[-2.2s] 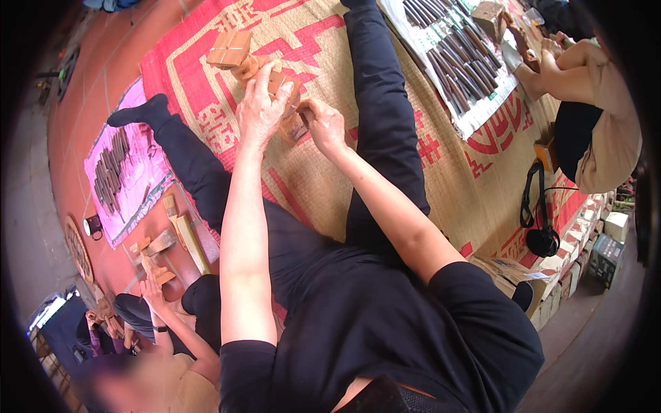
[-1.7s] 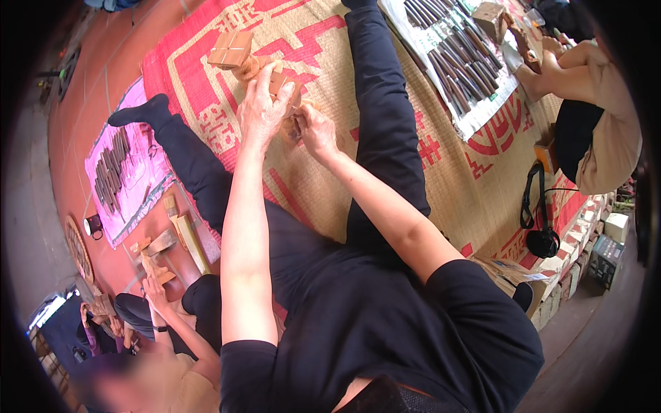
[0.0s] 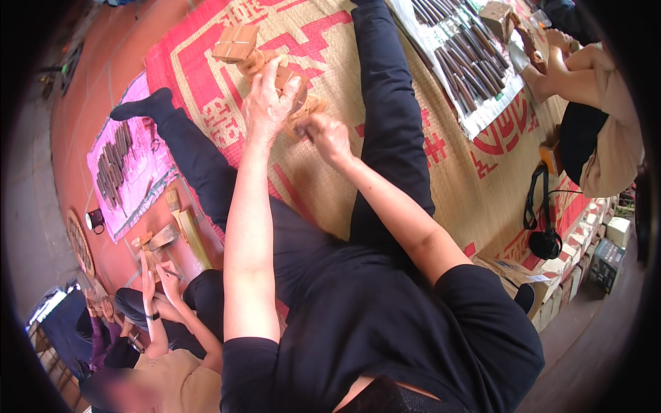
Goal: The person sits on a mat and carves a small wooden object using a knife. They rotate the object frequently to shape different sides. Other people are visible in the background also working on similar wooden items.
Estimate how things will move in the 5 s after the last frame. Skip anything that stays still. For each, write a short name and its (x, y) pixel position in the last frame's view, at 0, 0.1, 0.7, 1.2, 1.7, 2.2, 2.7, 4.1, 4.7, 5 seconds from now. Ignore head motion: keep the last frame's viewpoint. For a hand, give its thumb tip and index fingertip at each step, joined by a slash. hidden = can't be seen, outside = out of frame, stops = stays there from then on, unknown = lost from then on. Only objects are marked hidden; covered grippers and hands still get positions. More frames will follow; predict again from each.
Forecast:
carved wooden figurine with square base: (295, 101) (296, 101) (295, 100) (295, 101) (295, 101) (294, 100) (293, 99) (280, 109) (282, 109) (275, 107)
folded brown sandpaper strip: (306, 129) (310, 111) (302, 126) (321, 109) (314, 108) (305, 122) (323, 114) (335, 113) stops
left hand: (298, 79)/(279, 58) (298, 78)/(280, 59) (299, 78)/(280, 57) (299, 77)/(278, 58) (299, 77)/(281, 58) (300, 77)/(279, 57) (299, 78)/(279, 59) (263, 89)/(246, 85) (265, 85)/(247, 84) (253, 86)/(238, 90)
right hand: (309, 125)/(303, 121) (310, 110)/(306, 107) (304, 118)/(302, 116) (321, 105)/(315, 102) (311, 103)/(308, 102) (306, 114)/(306, 110) (322, 109)/(317, 104) (334, 111)/(335, 111) stops

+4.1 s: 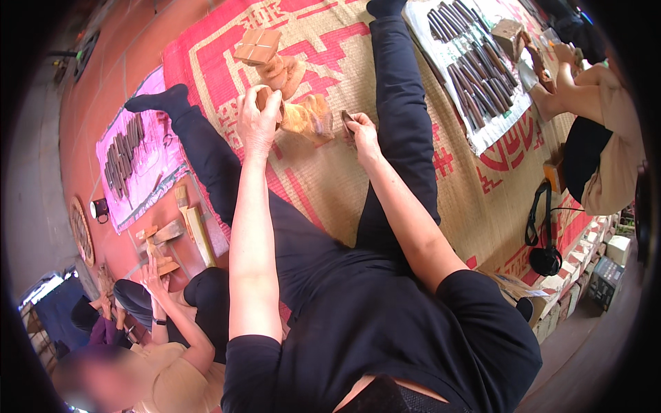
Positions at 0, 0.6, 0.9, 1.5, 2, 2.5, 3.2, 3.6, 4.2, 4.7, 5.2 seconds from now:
folded brown sandpaper strip: (347, 122) (346, 122) (346, 124) (342, 124) (344, 125) (344, 119) (311, 104) (305, 103) (303, 101) (302, 100) (312, 108)
left hand: (280, 94)/(263, 89) (282, 91)/(265, 88) (270, 90)/(255, 93) (274, 90)/(259, 92) (317, 94)/(282, 71) (306, 102)/(273, 82) (300, 103)/(272, 89) (301, 103)/(273, 91) (303, 104)/(276, 90) (304, 108)/(277, 92) (295, 112)/(272, 95)
right hand: (346, 120)/(347, 121) (345, 120)/(347, 121) (345, 122)/(346, 122) (342, 123)/(343, 124) (344, 123)/(344, 122) (342, 112)/(343, 114) (309, 101)/(312, 101) (302, 101)/(305, 98) (296, 102)/(302, 101) (298, 102)/(305, 102) (302, 107)/(310, 105)

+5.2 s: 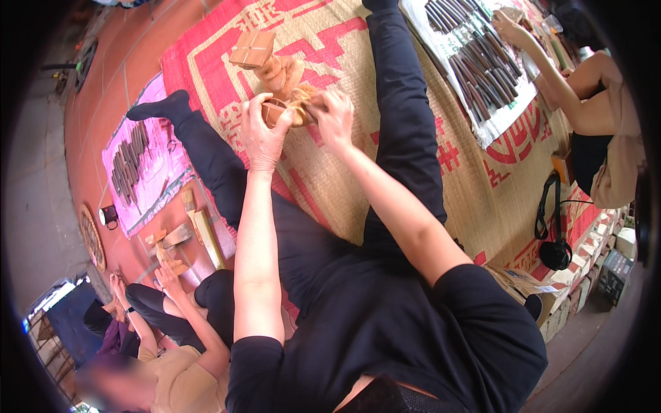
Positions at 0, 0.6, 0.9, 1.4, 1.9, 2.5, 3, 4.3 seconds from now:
carved wooden figurine with square base: (293, 109) (292, 113) (293, 112) (298, 109) (305, 104) (308, 101) (313, 102) (320, 101)
folded brown sandpaper strip: (313, 106) (314, 114) (315, 113) (324, 111) (331, 107) (324, 116) (337, 119) (343, 116)
left hand: (296, 112)/(271, 96) (289, 119)/(266, 102) (292, 120)/(269, 101) (298, 115)/(274, 96) (307, 105)/(282, 86) (318, 100)/(293, 79) (321, 99)/(296, 77) (336, 99)/(313, 71)
right hand: (303, 106)/(311, 104) (305, 119)/(312, 113) (304, 117)/(311, 113) (319, 118)/(325, 115) (328, 109)/(332, 108) (323, 111)/(323, 109) (336, 120)/(334, 120) (339, 115)/(338, 112)

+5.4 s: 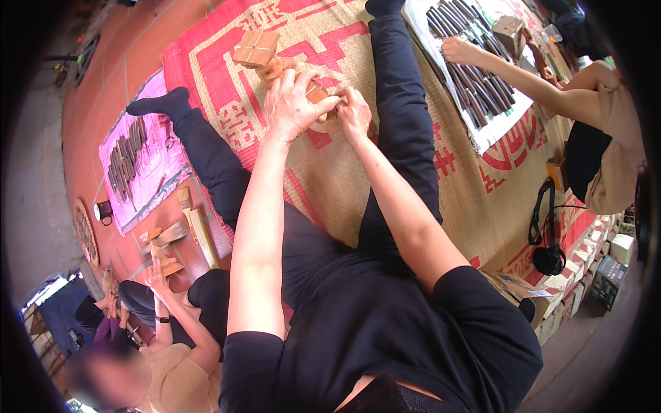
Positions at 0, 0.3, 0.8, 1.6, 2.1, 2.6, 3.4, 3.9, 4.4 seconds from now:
folded brown sandpaper strip: (338, 103) (345, 120) (345, 112) (340, 134) (344, 117) (333, 107) (341, 102) (338, 107) (337, 107)
left hand: (336, 102)/(316, 74) (334, 101)/(314, 74) (334, 102)/(316, 73) (335, 102)/(315, 75) (333, 93)/(305, 70) stops
right hand: (339, 101)/(340, 100) (345, 117)/(346, 114) (347, 111)/(343, 109) (349, 127)/(344, 126) (350, 118)/(348, 114) (330, 108)/(333, 105) (336, 101)/(343, 104) (338, 107)/(344, 111) (339, 109)/(345, 113)

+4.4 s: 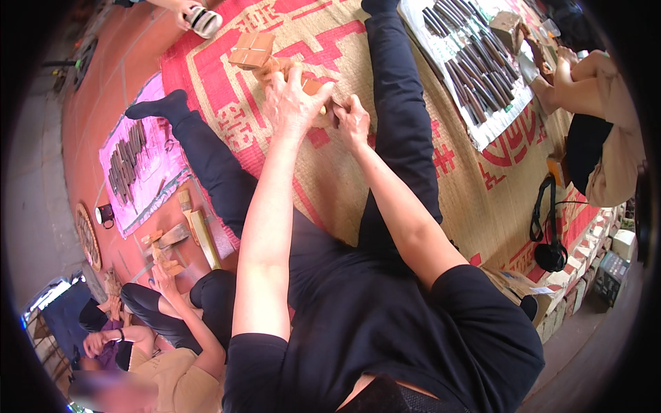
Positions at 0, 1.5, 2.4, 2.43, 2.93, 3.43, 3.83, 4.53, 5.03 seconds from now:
carved wooden figurine with square base: (318, 101) (306, 104) (292, 114) (292, 114) (290, 115) (292, 113) (292, 113) (300, 119) (300, 120)
folded brown sandpaper strip: (338, 105) (352, 116) (300, 97) (297, 104) (295, 115) (303, 123) (303, 123) (351, 114) (338, 119)
left hand: (333, 90)/(301, 69) (306, 100)/(266, 82) (285, 94)/(275, 102) stops
right hand: (339, 107)/(345, 111) (351, 108)/(354, 114) (300, 100)/(310, 100) (296, 103)/(307, 103) (299, 114)/(308, 112) (304, 120)/(312, 115) (300, 119)/(309, 117) (350, 108)/(337, 108) (340, 116)/(333, 113)

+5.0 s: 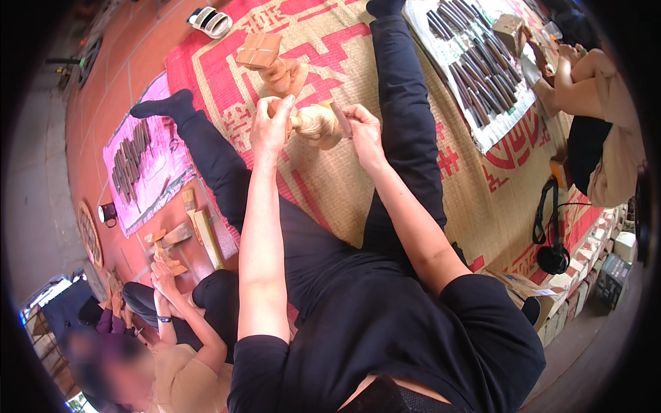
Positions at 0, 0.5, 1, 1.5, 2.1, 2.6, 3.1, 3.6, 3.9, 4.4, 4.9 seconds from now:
folded brown sandpaper strip: (342, 121) (334, 121) (323, 110) (326, 119) (322, 122) (311, 131) (345, 122) (326, 131) (348, 127) (334, 131) (345, 119)
left hand: (290, 98)/(279, 102) (294, 98)/(280, 100) (296, 98)/(281, 102) (303, 97)/(285, 98) (294, 97)/(281, 101) (291, 96)/(280, 101) (304, 93)/(282, 98) (310, 92)/(288, 97) (300, 96)/(281, 99) (315, 92)/(291, 93) (313, 89)/(290, 91)
right hand: (344, 118)/(338, 115) (328, 130)/(330, 118) (329, 121)/(320, 111) (336, 123)/(326, 112) (332, 132)/(320, 120) (334, 134)/(317, 122) (348, 130)/(336, 115) (333, 135)/(315, 123) (349, 134)/(338, 118) (335, 133)/(321, 119) (348, 127)/(340, 111)

